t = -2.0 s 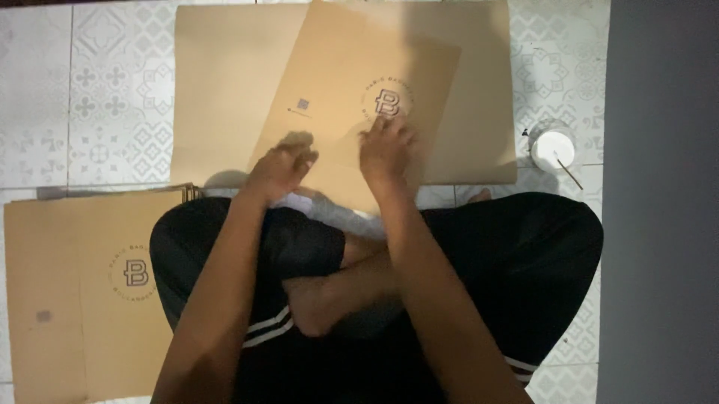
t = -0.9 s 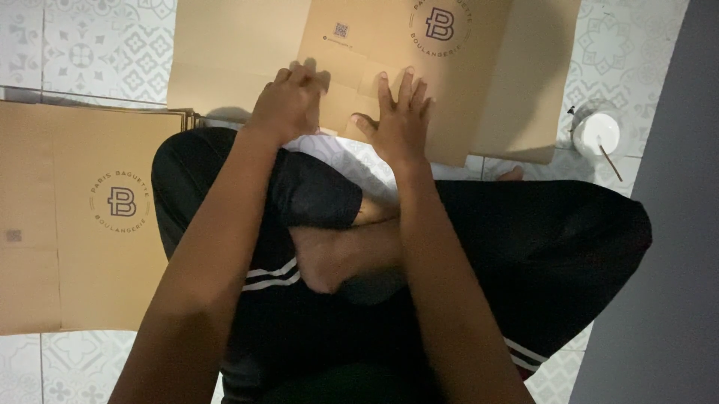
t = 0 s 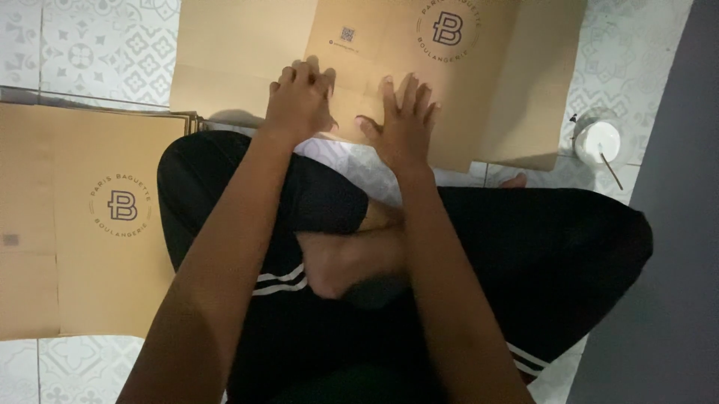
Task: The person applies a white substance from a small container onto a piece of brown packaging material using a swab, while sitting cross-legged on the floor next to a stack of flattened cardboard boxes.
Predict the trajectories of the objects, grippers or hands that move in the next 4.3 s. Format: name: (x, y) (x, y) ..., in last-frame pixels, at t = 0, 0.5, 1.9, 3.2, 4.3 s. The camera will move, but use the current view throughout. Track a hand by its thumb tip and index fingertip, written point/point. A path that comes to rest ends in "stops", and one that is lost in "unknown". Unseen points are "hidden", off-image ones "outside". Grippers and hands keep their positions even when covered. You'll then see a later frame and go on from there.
brown paper bag sheet with Paris Baguette logo: (409, 65) (398, 63) (384, 55) (381, 72) (381, 52)
left hand: (333, 125)/(327, 81) (349, 129)/(356, 79) (359, 119)/(348, 76) (359, 122)/(347, 78) (472, 100)/(481, 66)
right hand: (357, 118)/(388, 81) (353, 121)/(379, 85) (465, 109)/(457, 107) (462, 160)/(468, 152) (462, 129)/(460, 140)

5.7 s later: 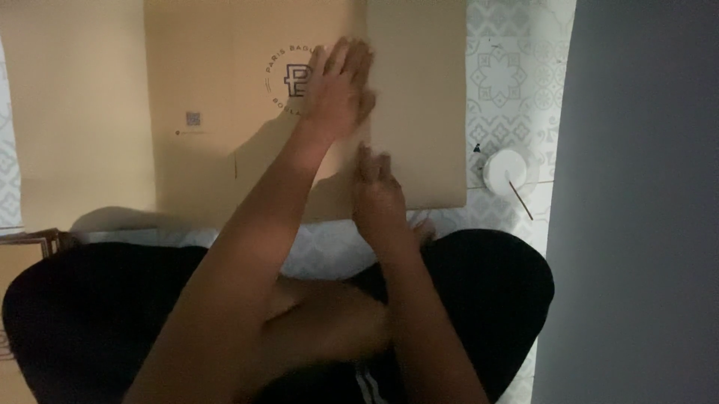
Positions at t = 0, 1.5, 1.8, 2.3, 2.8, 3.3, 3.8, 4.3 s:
left hand: (377, 92)/(371, 47) (364, 55)/(369, 21) (366, 60)/(370, 25) (382, 123)/(383, 92) (378, 121)/(379, 83) (375, 120)/(374, 81) (255, 120)/(252, 79) (218, 210)/(195, 132)
right hand: (361, 191)/(361, 157) (370, 119)/(372, 82) (381, 171)/(377, 140) (386, 195)/(378, 149) (380, 223)/(374, 187) (379, 237)/(374, 204) (388, 209)/(389, 211) (264, 177)/(255, 141)

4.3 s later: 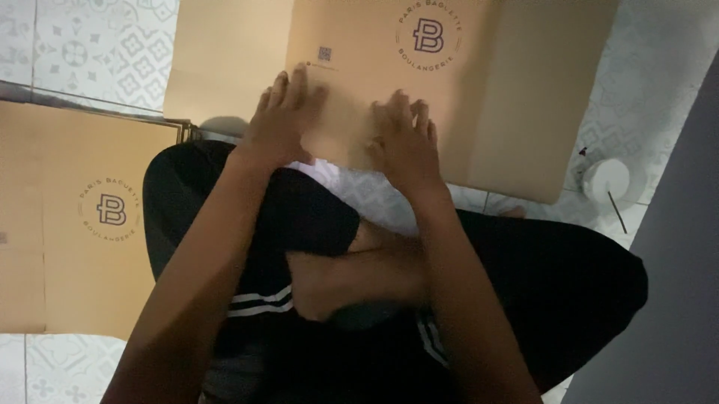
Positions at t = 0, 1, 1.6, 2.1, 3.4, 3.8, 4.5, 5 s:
brown paper bag sheet with Paris Baguette logo: (388, 73) (380, 45) (365, 49) (356, 53) (352, 77) (348, 77) (347, 81) (345, 71)
left hand: (312, 163)/(318, 81) (263, 118)/(260, 122) (230, 109)/(223, 97) (232, 115)/(219, 89) (312, 104)/(318, 74) (321, 130)/(318, 76) (326, 138)/(317, 77) (332, 144)/(320, 75)
right hand: (370, 142)/(375, 104) (358, 145)/(382, 92) (367, 108)/(386, 63) (364, 88)/(387, 43) (362, 101)/(385, 61) (363, 104)/(384, 64) (358, 106)/(383, 63) (358, 107)/(383, 62)

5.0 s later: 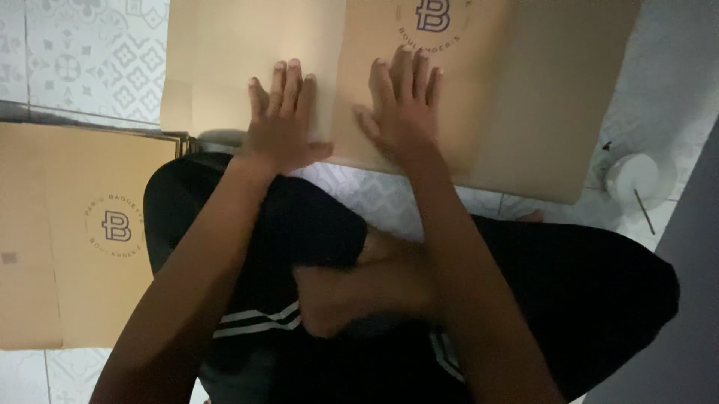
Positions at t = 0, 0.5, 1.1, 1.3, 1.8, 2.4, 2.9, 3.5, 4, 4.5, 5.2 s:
brown paper bag sheet with Paris Baguette logo: (339, 73) (343, 66) (347, 66) (347, 61) (342, 71) (339, 77) (339, 77) (340, 77) (337, 63) (334, 58) (332, 53)
left hand: (330, 150)/(313, 79) (376, 120)/(375, 73) (377, 123)/(378, 77) (377, 122)/(377, 77) (374, 125)/(374, 79) (442, 121)/(440, 74) (441, 119)/(441, 75) (442, 118)/(442, 72) (439, 123)/(439, 77) (438, 123)/(440, 79) (463, 196)/(485, 152)
right hand: (355, 111)/(380, 61) (392, 102)/(413, 64) (443, 110)/(484, 80) (467, 119)/(481, 85) (503, 126)/(483, 95) (489, 150)/(470, 117) (487, 187)/(465, 163) (484, 216)/(462, 182) (489, 154)/(470, 128) (505, 127)/(494, 89) (472, 132)/(473, 99)

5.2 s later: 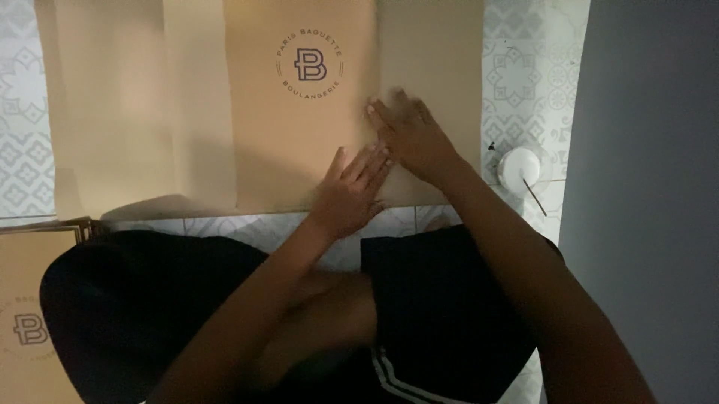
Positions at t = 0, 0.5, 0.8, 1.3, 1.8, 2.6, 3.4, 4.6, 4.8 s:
left hand: (385, 206)/(393, 163) (388, 216)/(386, 171) (375, 214)/(381, 190) (364, 234)/(380, 189) (365, 236)/(380, 192) (367, 250)/(379, 196) (368, 248)/(380, 196) (370, 231)/(379, 189) (355, 176)/(365, 160)
right hand: (381, 146)/(374, 118) (389, 132)/(374, 109) (394, 146)/(375, 125) (398, 126)/(379, 104) (390, 119)/(366, 101) (393, 99)/(364, 77) (380, 53)/(361, 18) (374, 112)/(373, 77) (383, 139)/(369, 103)

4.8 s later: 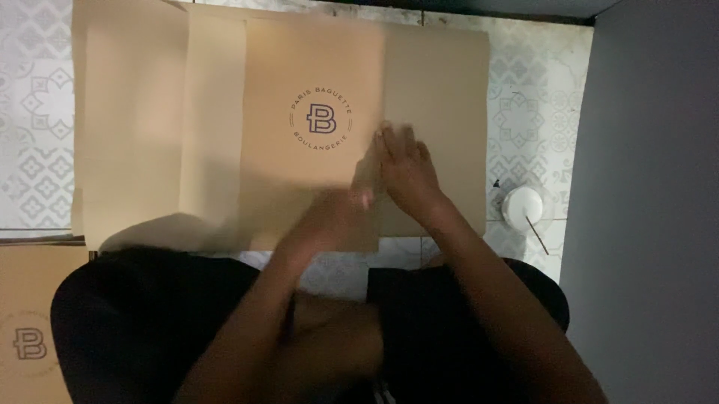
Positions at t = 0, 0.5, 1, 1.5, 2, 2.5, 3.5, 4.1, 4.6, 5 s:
brown paper bag sheet with Paris Baguette logo: (239, 130) (240, 136) (238, 136) (231, 144) (236, 144) (230, 146) (243, 130) stops
left hand: (362, 206)/(372, 190) (386, 109)/(392, 67) (387, 96)/(390, 61) (386, 83)/(389, 47) (387, 74)/(354, 27) (381, 58)/(345, 27) (396, 140)/(388, 95) (399, 146)/(365, 83) (378, 121)/(352, 62) (381, 110)/(353, 46)
right hand: (390, 171)/(378, 137) (388, 163)/(382, 131) (393, 172)/(378, 143) (384, 194)/(374, 158) (378, 235)/(372, 184) (384, 262)/(369, 209) (392, 276)/(372, 218) (389, 258)/(387, 237) (372, 206)/(374, 174) (376, 207)/(375, 177)

